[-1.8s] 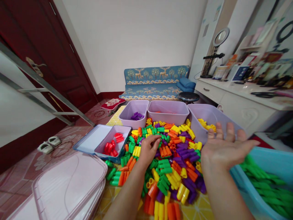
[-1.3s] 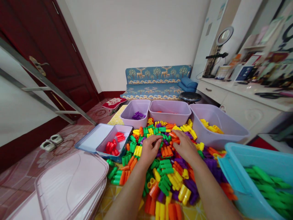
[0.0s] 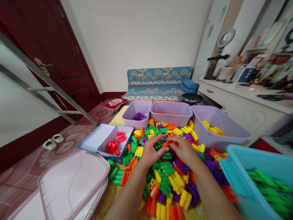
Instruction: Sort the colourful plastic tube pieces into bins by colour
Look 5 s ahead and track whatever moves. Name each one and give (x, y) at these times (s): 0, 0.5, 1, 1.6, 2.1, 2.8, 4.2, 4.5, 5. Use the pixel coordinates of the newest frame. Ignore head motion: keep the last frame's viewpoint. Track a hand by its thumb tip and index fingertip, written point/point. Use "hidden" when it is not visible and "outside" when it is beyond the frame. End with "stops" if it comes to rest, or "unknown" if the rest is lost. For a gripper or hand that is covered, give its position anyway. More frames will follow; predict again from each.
orange tube piece: (168, 144) (170, 135) hidden hidden hidden hidden hidden hidden hidden
orange tube piece: (159, 147) (162, 140) (161, 138) (161, 138) (163, 139) (168, 134) hidden hidden hidden
left hand: (167, 146)/(165, 137) (159, 138)/(159, 135) (157, 137)/(158, 134) (158, 138)/(159, 135) (160, 139)/(160, 135) stops
right hand: (171, 144)/(165, 140) (171, 140)/(171, 135) (172, 155)/(171, 153) (168, 139)/(168, 133) (164, 142)/(164, 142) (171, 135)/(170, 134) (175, 155)/(176, 158) (178, 155)/(177, 158) (174, 147)/(175, 150)

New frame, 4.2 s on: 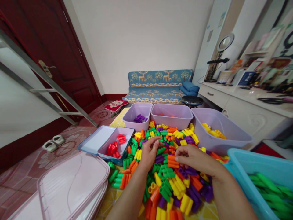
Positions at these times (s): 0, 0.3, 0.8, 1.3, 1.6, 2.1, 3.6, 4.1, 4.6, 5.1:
yellow tube piece: hidden hidden hidden hidden hidden hidden hidden (164, 143) (162, 137) (218, 127)
left hand: (159, 141)/(161, 139) (159, 141)/(161, 139) (159, 141)/(161, 139) (159, 142)/(161, 140) (161, 145)/(161, 136) (161, 143)/(161, 139) (161, 143)/(166, 135) (165, 146)/(165, 134) (160, 137)/(160, 133) (158, 137)/(161, 134)
right hand: (176, 158)/(176, 161) (179, 158)/(178, 161) (175, 150)/(175, 153) (176, 141)/(174, 135) (174, 147)/(166, 134) (164, 143)/(162, 140) (178, 142)/(179, 133) (175, 148)/(164, 134) (167, 141)/(164, 135) (206, 128)/(207, 131)

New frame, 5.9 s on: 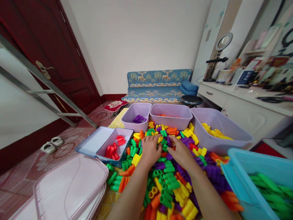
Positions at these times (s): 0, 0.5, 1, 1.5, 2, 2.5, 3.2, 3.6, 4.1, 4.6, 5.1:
purple tube piece: (170, 142) (169, 142) (172, 135) hidden hidden hidden hidden hidden hidden hidden hidden
green tube piece: hidden hidden hidden hidden hidden hidden (168, 139) (170, 139) (171, 140) (168, 145) (169, 145)
left hand: (160, 144)/(162, 135) (163, 146)/(162, 137) (162, 142)/(164, 137) (161, 142)/(164, 138) (161, 142)/(164, 140) (162, 147)/(164, 134) (160, 141)/(159, 129) (157, 137)/(158, 136) (159, 141)/(160, 137) (159, 150)/(162, 145) (159, 150)/(163, 148)
right hand: (169, 147)/(169, 136) (167, 149)/(169, 137) (169, 138)/(176, 130) (178, 133)/(182, 127) (280, 156)/(262, 129) (166, 146)/(166, 133) (171, 138)/(170, 140) (172, 137)/(172, 135) (173, 139)/(173, 137) (170, 143)/(168, 141) (171, 143)/(171, 140)

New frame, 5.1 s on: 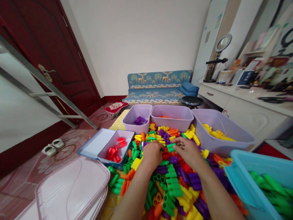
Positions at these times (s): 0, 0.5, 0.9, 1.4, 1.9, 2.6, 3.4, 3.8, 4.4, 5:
green tube piece: (171, 147) outside hidden hidden hidden hidden hidden hidden hidden hidden
orange tube piece: hidden hidden hidden hidden hidden (167, 141) (168, 143) (171, 145) (175, 135) hidden
green tube piece: hidden hidden hidden hidden (162, 147) (158, 137) (158, 140) (152, 140) hidden hidden
left hand: (161, 153)/(165, 150) (159, 155)/(165, 151) (160, 153)/(166, 148) (158, 148)/(160, 144) (160, 155)/(165, 139) (162, 138)/(160, 131) (165, 139)/(163, 133) (160, 139)/(157, 135) (158, 141)/(159, 139) (159, 153)/(155, 141)
right hand: (173, 145)/(172, 142) (254, 132)/(248, 123) (211, 129)/(208, 128) (185, 159)/(174, 148) (169, 153)/(166, 143) (168, 141)/(168, 135) (169, 142)/(169, 136) (170, 144)/(170, 142) (178, 140)/(177, 135) (177, 154)/(172, 146)

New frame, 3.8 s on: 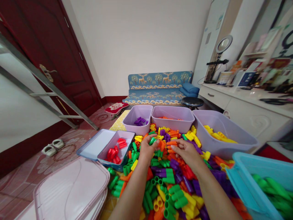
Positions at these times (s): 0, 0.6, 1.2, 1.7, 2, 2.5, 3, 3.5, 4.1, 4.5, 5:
orange tube piece: (172, 147) (175, 137) hidden hidden hidden hidden hidden hidden hidden hidden hidden
yellow tube piece: hidden hidden hidden hidden hidden (163, 143) (161, 141) (169, 142) (213, 124) hidden hidden
left hand: (161, 140)/(157, 136) (158, 142)/(160, 140) (160, 154)/(156, 142) (160, 149)/(165, 141) (165, 151)/(169, 145) (162, 141)/(163, 139) (159, 146)/(161, 138) (165, 148)/(169, 137) (164, 147)/(167, 138) (146, 140)/(143, 133) (152, 145)/(148, 136)
right hand: (171, 145)/(170, 143) (179, 142)/(178, 136) (178, 155)/(173, 148) (164, 152)/(161, 140) (168, 149)/(167, 143) (166, 147)/(167, 142) (167, 151)/(168, 138) (168, 145)/(167, 138) (211, 130)/(210, 130) (193, 134)/(191, 130) (179, 138)/(178, 136)

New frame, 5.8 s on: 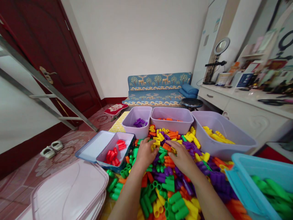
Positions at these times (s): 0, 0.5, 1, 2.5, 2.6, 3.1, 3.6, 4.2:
orange tube piece: (169, 161) (169, 161) (179, 163) hidden hidden hidden hidden hidden
green tube piece: hidden hidden hidden (163, 151) (164, 151) (166, 145) (220, 130) hidden
green tube piece: hidden hidden hidden (159, 146) (160, 146) (163, 149) (165, 150) (167, 147)
left hand: (157, 148)/(156, 140) (165, 147)/(164, 138) (165, 160)/(165, 148) (159, 157)/(159, 143) (160, 156)/(160, 142) (170, 154)/(165, 147) (169, 152)/(163, 145) (167, 145)/(167, 141)
right hand: (171, 152)/(165, 142) (171, 145)/(169, 141) (183, 159)/(174, 153) (161, 160)/(162, 144) (162, 158)/(162, 142) (166, 149)/(165, 141) (219, 136)/(213, 136) (203, 132)/(196, 131)

